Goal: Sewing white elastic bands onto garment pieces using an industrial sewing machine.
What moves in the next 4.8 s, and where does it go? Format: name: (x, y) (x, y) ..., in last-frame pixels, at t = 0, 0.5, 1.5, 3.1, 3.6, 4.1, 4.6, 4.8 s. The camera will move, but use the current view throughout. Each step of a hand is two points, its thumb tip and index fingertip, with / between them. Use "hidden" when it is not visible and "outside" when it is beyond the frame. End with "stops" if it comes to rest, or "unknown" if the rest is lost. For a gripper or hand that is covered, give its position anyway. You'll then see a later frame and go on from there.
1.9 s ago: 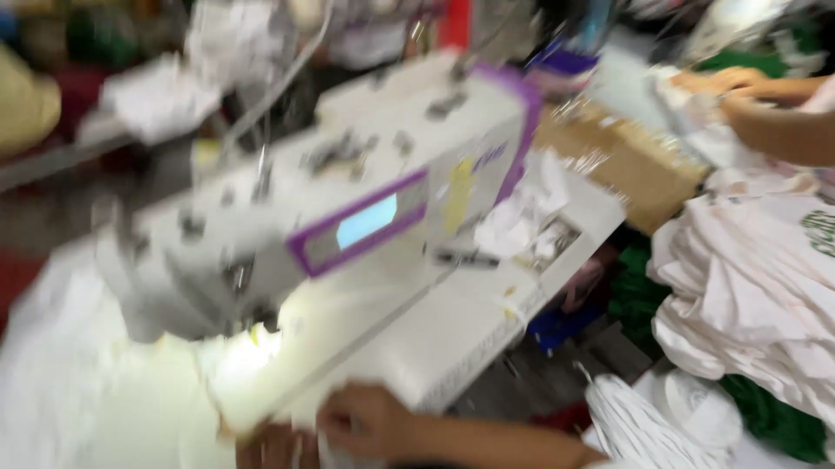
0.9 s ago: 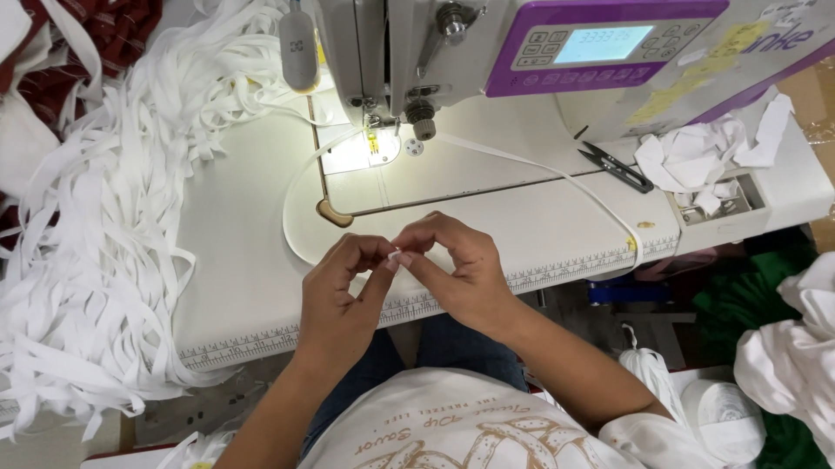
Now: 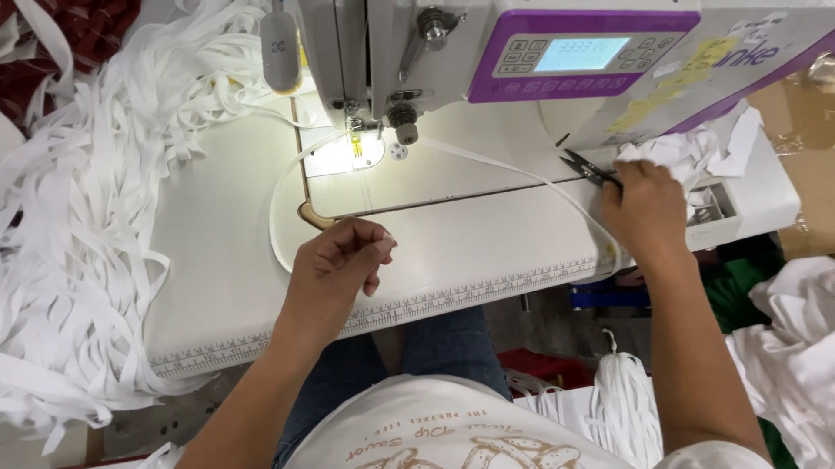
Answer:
white elastic band: (273, 208) (275, 204) (318, 210) hidden hidden (336, 206) (330, 189) (329, 191)
black thread snips: (594, 172) (610, 165) (464, 282) (661, 170) stops
left hand: (383, 244)/(389, 254) (391, 249)/(399, 253) (413, 282)/(416, 287) unknown
right hand: (613, 185)/(617, 161) (638, 180)/(630, 167) (465, 299)/(438, 312) (665, 188)/(674, 167) (433, 289)/(424, 294) (452, 303)/(438, 295) (588, 229)/(577, 220) (626, 206)/(631, 198)

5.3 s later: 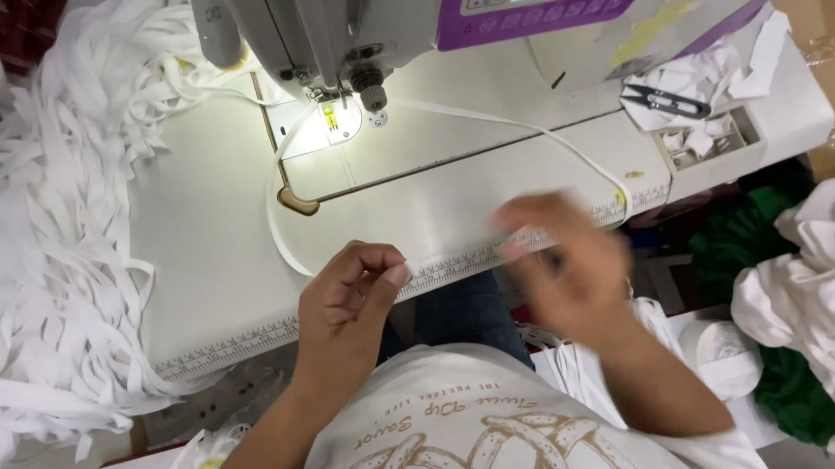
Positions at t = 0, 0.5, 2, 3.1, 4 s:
white elastic band: (271, 195) (268, 200) (269, 162) (301, 175) (296, 182)
left hand: (396, 268)/(403, 275) (379, 286)/(396, 287) (331, 262)/(339, 256) (337, 278)/(344, 265) (341, 277)/(345, 274)
right hand: (525, 231)/(524, 212) (406, 275)/(407, 283) (367, 282)/(357, 267) (352, 273)/(362, 283) (364, 273)/(358, 268)

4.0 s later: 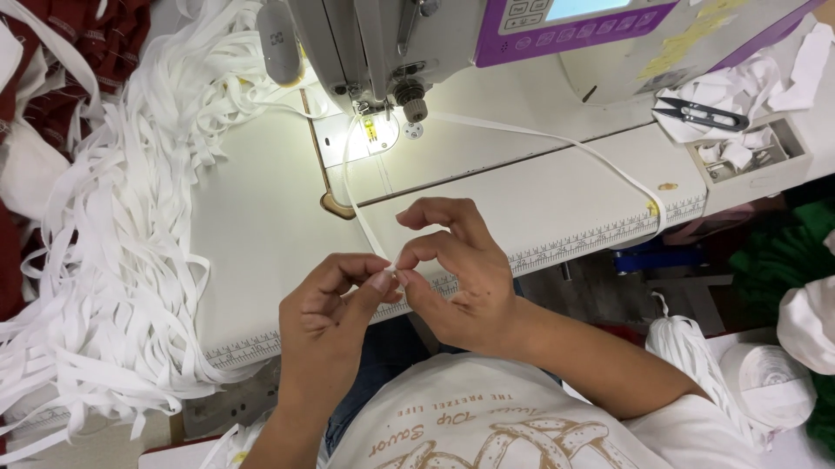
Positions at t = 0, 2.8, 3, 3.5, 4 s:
white elastic band: (348, 186) (516, 120) (516, 103) (248, 188) (201, 158)
left hand: (385, 275)/(388, 273) (335, 4)/(331, 11) outside (89, 267)/(91, 269) (38, 253)/(51, 257)
right hand: (409, 269)/(403, 265) outside outside (496, 152)/(484, 120) (467, 79)/(481, 95)

